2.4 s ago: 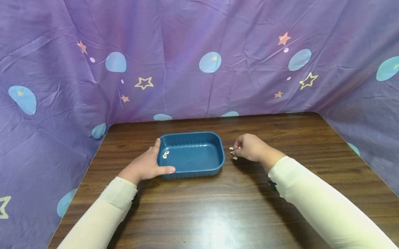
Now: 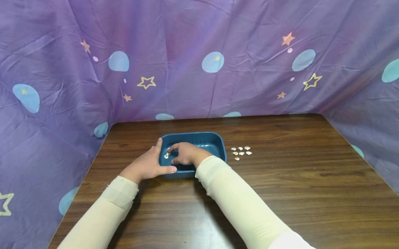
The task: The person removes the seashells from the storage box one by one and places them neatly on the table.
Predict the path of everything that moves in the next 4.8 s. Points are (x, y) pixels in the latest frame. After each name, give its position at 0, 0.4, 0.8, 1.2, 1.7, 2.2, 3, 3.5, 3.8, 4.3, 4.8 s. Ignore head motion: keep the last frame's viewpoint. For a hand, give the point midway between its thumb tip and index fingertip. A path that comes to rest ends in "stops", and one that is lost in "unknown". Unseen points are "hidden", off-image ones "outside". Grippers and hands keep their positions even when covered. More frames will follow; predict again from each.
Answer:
small white seashell: (168, 154) (173, 157) (175, 157) (177, 158) (176, 159) (176, 158) (176, 158) (174, 155) (172, 151) (185, 142) (211, 137)
right hand: (176, 156) (180, 157) (181, 157) (184, 157) (184, 158) (184, 158) (185, 158) (183, 155) (180, 152) (192, 143) (217, 138)

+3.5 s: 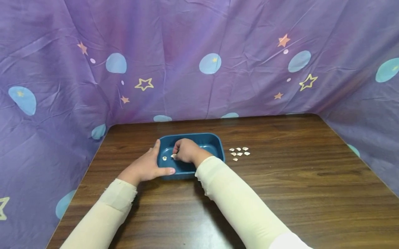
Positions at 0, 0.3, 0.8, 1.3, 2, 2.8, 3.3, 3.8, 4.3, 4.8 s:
small white seashell: (173, 156) (171, 153) (183, 143) (209, 138) (240, 150) (241, 159) stops
right hand: (181, 156) (178, 153) (190, 143) (216, 139) (245, 150) (247, 158) (242, 149) (210, 143) (184, 148) (173, 154)

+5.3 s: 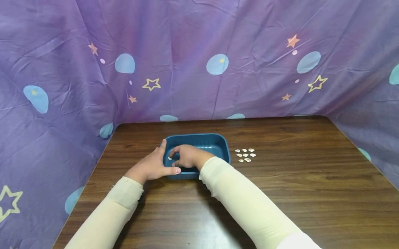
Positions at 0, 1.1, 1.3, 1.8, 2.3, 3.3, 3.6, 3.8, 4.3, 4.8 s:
small white seashell: (170, 158) (175, 161) (176, 162) (176, 164) (177, 163) (177, 160) (177, 155) (181, 148) (218, 140) (252, 152)
right hand: (177, 160) (183, 161) (183, 161) (184, 162) (184, 163) (184, 160) (183, 155) (188, 149) (224, 141) (255, 152)

